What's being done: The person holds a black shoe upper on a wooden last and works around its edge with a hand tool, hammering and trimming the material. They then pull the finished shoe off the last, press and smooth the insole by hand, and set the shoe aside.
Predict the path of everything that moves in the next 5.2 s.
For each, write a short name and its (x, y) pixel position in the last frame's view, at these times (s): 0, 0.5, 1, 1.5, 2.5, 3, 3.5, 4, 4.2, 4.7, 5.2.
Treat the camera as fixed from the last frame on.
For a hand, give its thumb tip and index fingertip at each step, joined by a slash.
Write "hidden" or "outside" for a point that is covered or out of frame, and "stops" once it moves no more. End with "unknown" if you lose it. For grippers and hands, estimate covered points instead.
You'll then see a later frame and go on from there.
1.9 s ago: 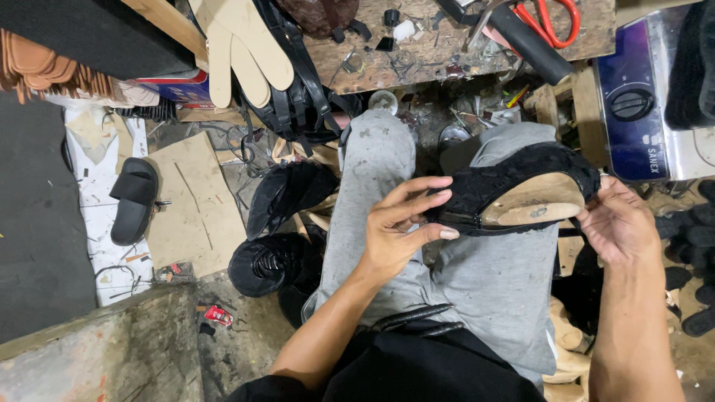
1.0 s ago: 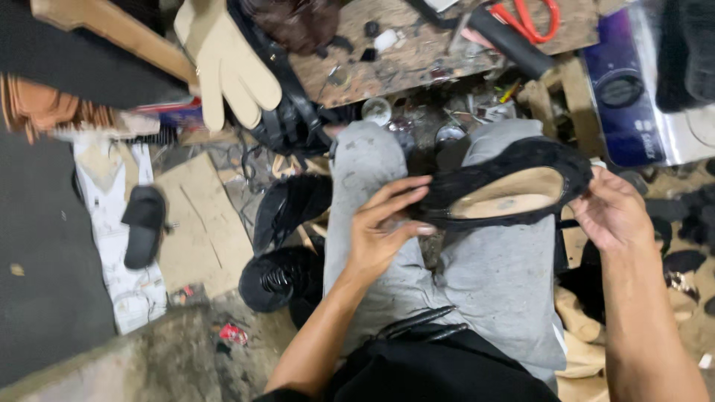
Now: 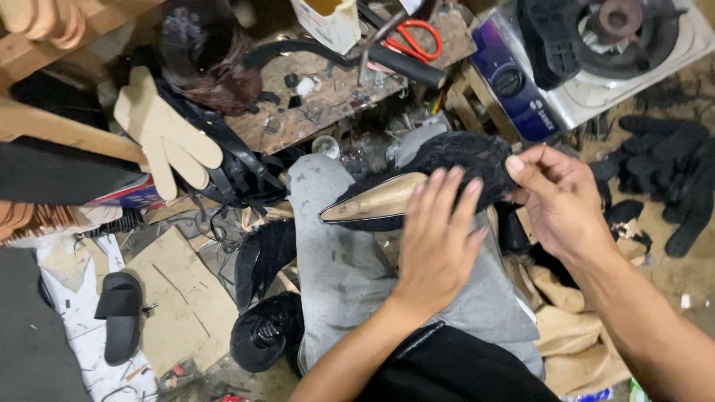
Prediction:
black shoe upper on wooden last: (419, 188) (381, 171) (286, 139) (293, 146) (327, 177) (324, 168) (312, 181) (395, 238) (395, 240) stops
black-handled lasting pliers: (422, 338) (422, 338) (385, 329) (416, 236) (338, 195) (334, 189) (365, 224) (419, 198) (395, 196) (457, 230) (385, 197)
left hand: (475, 235)/(466, 191) (424, 178)/(417, 128) (275, 112)/(236, 54) (290, 122)/(255, 68) (322, 176)/(307, 118) (321, 179)/(297, 110) (284, 151)/(262, 96) (382, 189)/(362, 147) (385, 199)/(368, 151) (393, 212)/(388, 173) (398, 213)/(392, 173)
right hand: (518, 164)/(514, 167) (487, 201)/(479, 206) (397, 330)/(394, 308) (424, 255)/(421, 233) (371, 209)/(382, 181) (370, 209)/(381, 187) (392, 235)/(397, 213) (435, 212)/(441, 215) (429, 209)/(437, 210) (419, 212)/(414, 191) (419, 220)/(425, 206)

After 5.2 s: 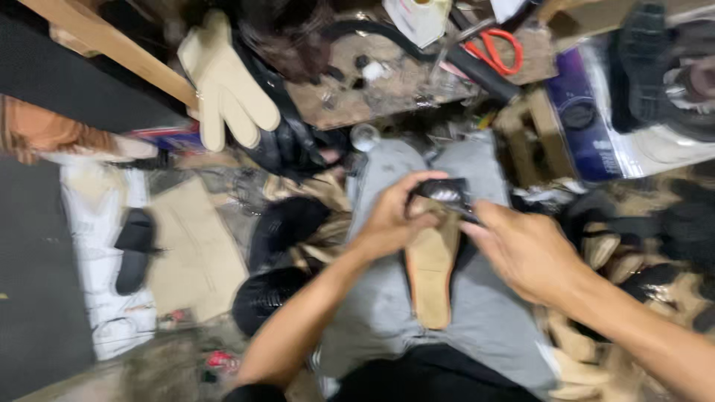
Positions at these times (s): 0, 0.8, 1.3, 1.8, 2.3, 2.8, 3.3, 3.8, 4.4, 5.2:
black shoe upper on wooden last: (432, 251) (444, 233) (438, 214) (400, 200) (394, 202) (393, 206) (389, 198) (385, 198) (391, 202) (416, 279)
black-handled lasting pliers: (458, 204) (437, 363) stops
left hand: (441, 220)/(446, 180) (421, 211)/(414, 175) (438, 253)/(418, 194) (380, 194)/(389, 178) (367, 188)/(382, 174) (371, 197)/(381, 184) (381, 203)/(382, 182) (369, 196)/(377, 181) (378, 196)/(383, 183) (412, 311)/(403, 270)
right hand: (467, 233)/(474, 221) (504, 256)/(487, 240) (479, 297)/(500, 251) (499, 292)/(496, 247) (447, 299)/(464, 262) (429, 303)/(447, 264) (430, 301)/(449, 265) (425, 301)/(443, 261) (427, 302)/(443, 254) (462, 388)/(461, 350)

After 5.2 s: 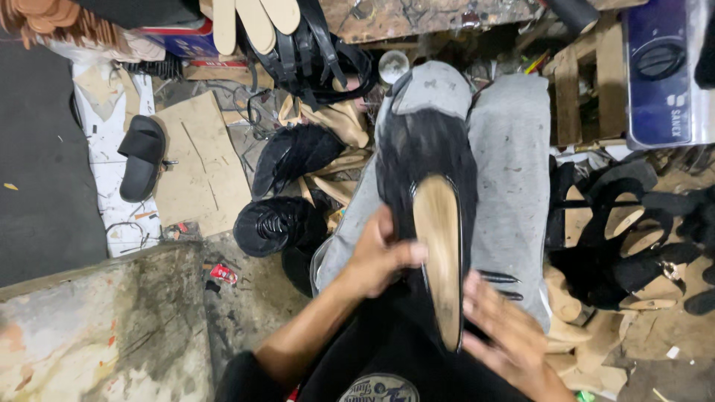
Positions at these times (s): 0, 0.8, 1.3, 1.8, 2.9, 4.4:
black shoe upper on wooden last: (432, 218) (449, 283) (450, 284) (458, 263) (446, 211) (457, 282)
left hand: (424, 249)/(420, 207) (405, 245)/(409, 226) (409, 237)/(402, 246) (417, 213)/(409, 219) (406, 160)/(420, 151) (418, 244)/(408, 241)
right hand: (461, 328)/(468, 293) (500, 262)/(503, 246) (507, 251)/(515, 255) (517, 228)/(524, 228) (496, 157)/(483, 155) (515, 254)/(531, 252)

